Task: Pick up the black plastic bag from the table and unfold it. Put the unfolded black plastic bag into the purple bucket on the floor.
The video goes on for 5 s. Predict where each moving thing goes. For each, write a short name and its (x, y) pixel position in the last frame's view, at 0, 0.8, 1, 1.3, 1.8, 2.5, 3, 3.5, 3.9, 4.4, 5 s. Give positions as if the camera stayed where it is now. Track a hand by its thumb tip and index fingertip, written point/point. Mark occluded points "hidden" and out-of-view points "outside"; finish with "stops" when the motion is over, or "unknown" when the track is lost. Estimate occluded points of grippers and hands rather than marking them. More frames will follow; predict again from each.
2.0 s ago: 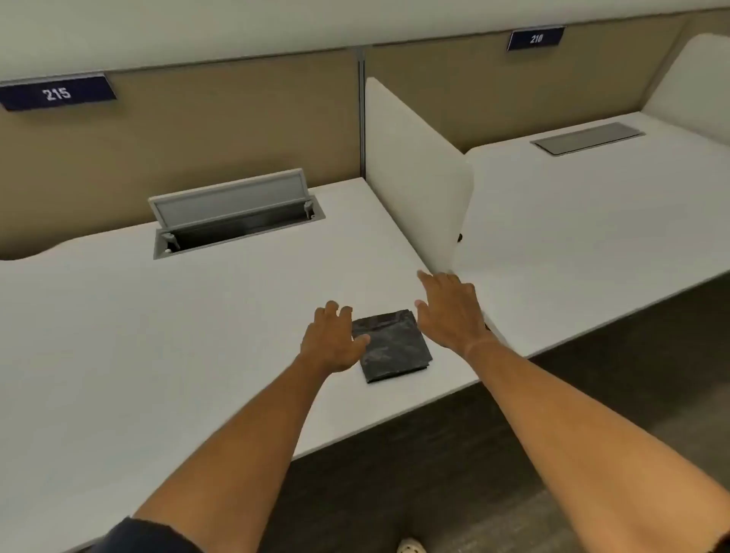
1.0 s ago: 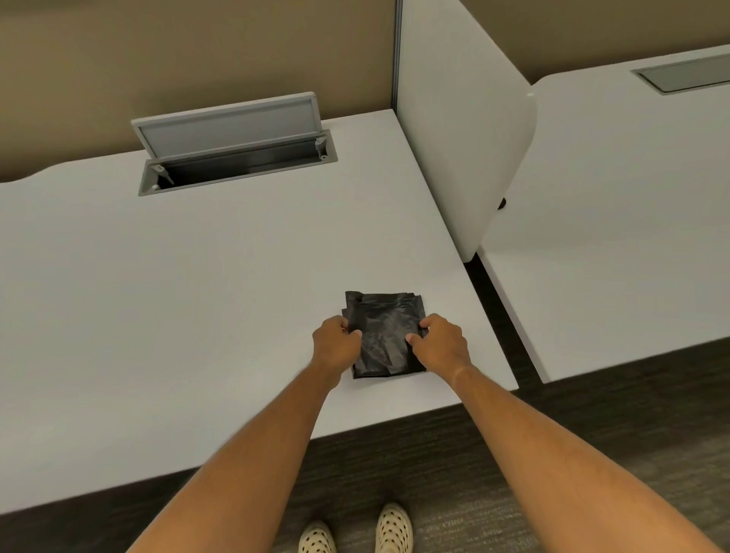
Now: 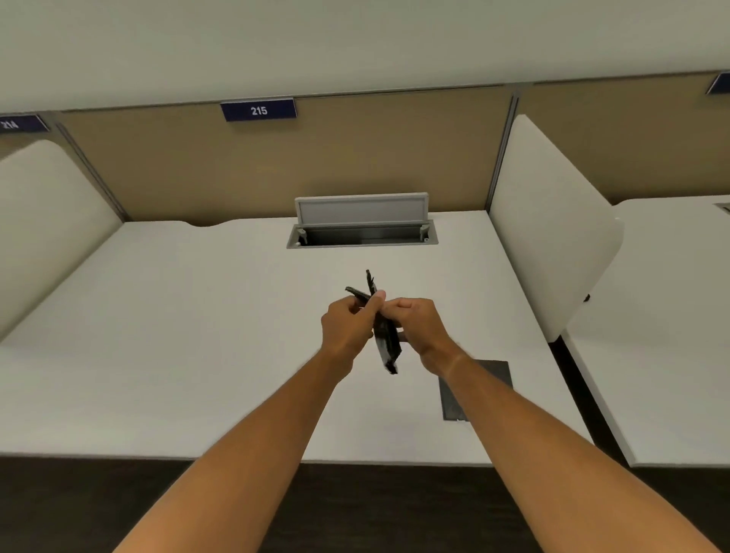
black plastic bag: (383, 328) (244, 336) (249, 327) (260, 328) (272, 317) (256, 351) (209, 349) outside outside outside outside
left hand: (380, 293)/(379, 308) (205, 307)/(216, 328) (184, 318)/(191, 332) (246, 278)/(247, 284) (258, 275)/(260, 285) (195, 279)/(187, 280) (181, 270)/(179, 268) outside/(17, 321) outside outside outside
right hand: (381, 308)/(373, 316) (296, 308)/(293, 313) (327, 291)/(323, 294) (290, 278)/(288, 282) (301, 272)/(299, 280) (311, 258)/(312, 272) (226, 252)/(232, 265) outside/(20, 326) outside outside outside

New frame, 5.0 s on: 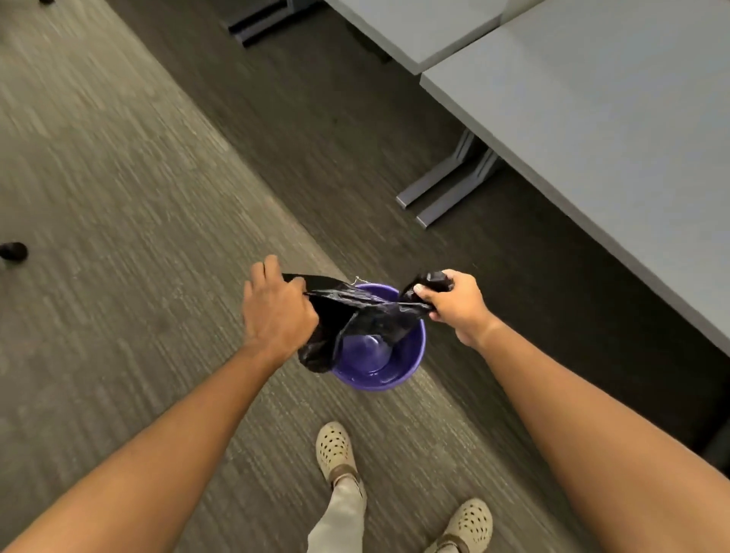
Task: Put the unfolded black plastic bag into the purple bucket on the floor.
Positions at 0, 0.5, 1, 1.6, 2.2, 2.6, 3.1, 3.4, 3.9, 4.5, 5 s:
black plastic bag: (359, 312) (366, 309) (375, 334) (378, 332) (367, 320) (367, 322) (369, 319) (367, 322) (363, 326) (372, 328) (374, 335)
left hand: (299, 298)/(294, 296) (350, 308)/(351, 306) (337, 297)/(338, 301) (333, 291)/(332, 297) (330, 286)/(325, 291) (326, 289)/(320, 295) (329, 291)/(324, 298) (327, 295)/(319, 305) (326, 346)/(316, 344) (316, 361)/(315, 356) (329, 376)/(328, 372)
right hand: (414, 286)/(422, 287) (388, 296)/(394, 300) (443, 319)/(436, 318) (431, 298)/(425, 296) (410, 281)/(416, 290) (412, 291)/(422, 297) (409, 296)/(415, 304) (420, 292)/(424, 298) (402, 329)/(400, 319) (433, 346)/(430, 362) (413, 390)/(413, 377)

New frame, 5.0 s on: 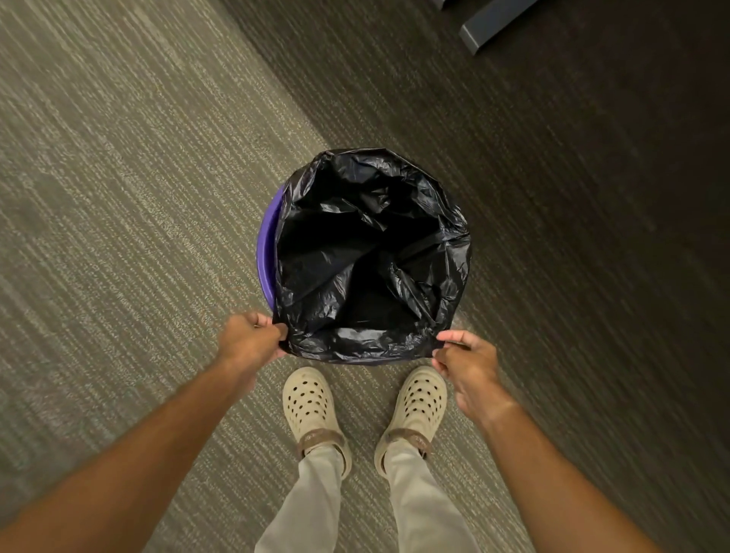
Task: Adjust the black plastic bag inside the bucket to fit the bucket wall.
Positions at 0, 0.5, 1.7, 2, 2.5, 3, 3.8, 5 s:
left hand: (281, 332)/(279, 324) (252, 320)/(243, 294) (280, 182)/(283, 179) (274, 182)/(270, 184) (275, 181)/(282, 174) (266, 193)/(258, 187) (238, 227)/(254, 236) (243, 284)/(257, 284)
right hand: (435, 361)/(436, 338) (454, 330)/(449, 311) (412, 157)/(411, 162) (399, 146)/(411, 160) (403, 140)/(412, 155) (434, 138)/(435, 155) (461, 195)/(460, 214) (485, 281)/(463, 294)

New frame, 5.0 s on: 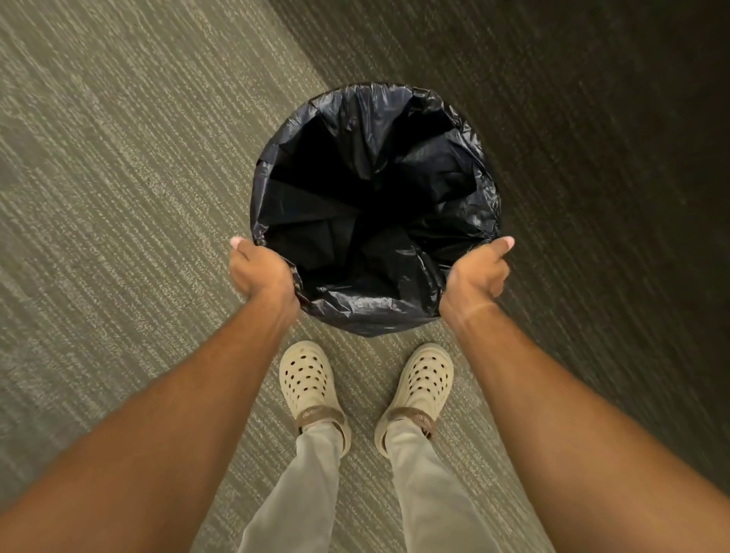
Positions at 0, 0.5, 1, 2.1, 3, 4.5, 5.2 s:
left hand: (235, 241)/(252, 244) (347, 313)/(324, 307) (331, 298)/(299, 296) (281, 242)/(248, 208) (340, 270)/(321, 228) (363, 280)/(354, 249) (371, 255)/(362, 231)
right hand: (515, 245)/(484, 261) (416, 305)/(432, 299) (423, 283)/(435, 291) (364, 188)/(366, 186) (405, 271)/(399, 229) (369, 196)/(362, 189) (379, 241)/(379, 217)

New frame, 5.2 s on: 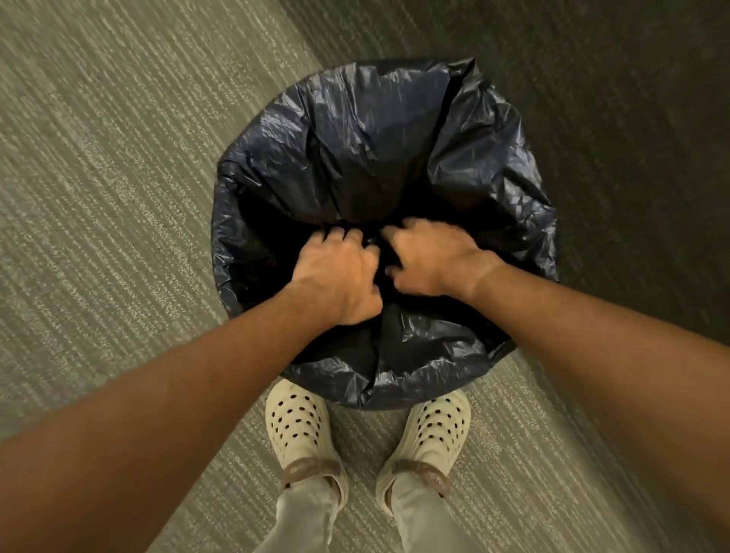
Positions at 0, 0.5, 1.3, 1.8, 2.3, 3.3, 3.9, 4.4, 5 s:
left hand: (375, 287)/(365, 253) (318, 95)/(312, 56) (272, 98)/(256, 111) (212, 155)/(239, 194) (205, 239)/(234, 256) (350, 394)/(330, 349) (271, 350)/(279, 343) (243, 318)/(264, 312) (201, 265)/(229, 270)
right hand: (386, 269)/(386, 236) (423, 76)/(430, 54) (481, 66)/(490, 87) (516, 114)/(513, 182) (563, 196)/(521, 247) (413, 392)/(427, 349) (516, 339)/(495, 327) (540, 309)/(492, 309) (566, 258)/(521, 280)

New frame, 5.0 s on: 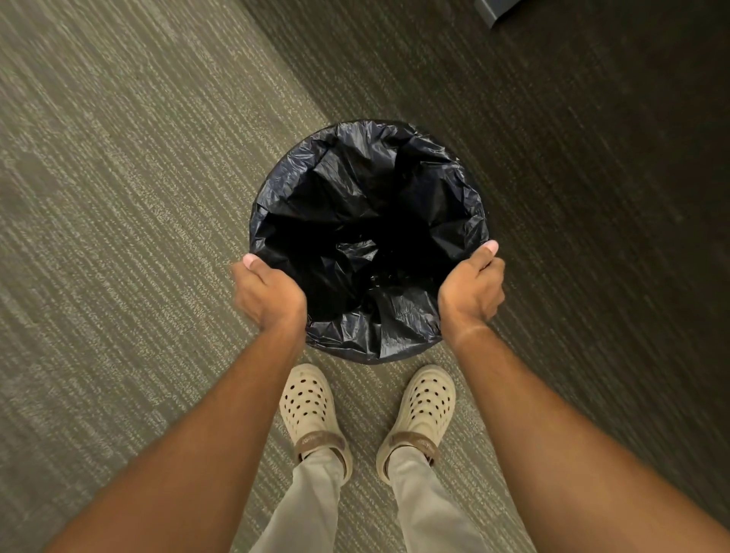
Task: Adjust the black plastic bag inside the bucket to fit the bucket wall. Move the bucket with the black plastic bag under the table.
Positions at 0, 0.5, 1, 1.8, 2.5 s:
black plastic bag: (370, 241) (371, 244) (406, 217) (612, 25) (613, 38)
purple bucket: (370, 241) (371, 245) (407, 219) (611, 28) (613, 40)
left hand: (244, 260)/(260, 265) (258, 253)/(245, 253) (305, 248)/(294, 225) (499, 15)/(476, 22) (509, 30)/(496, 33)
right hand: (498, 247)/(472, 266) (479, 271)/(488, 277) (467, 295)/(501, 277) (643, 119)/(653, 111) (636, 127)/(645, 123)

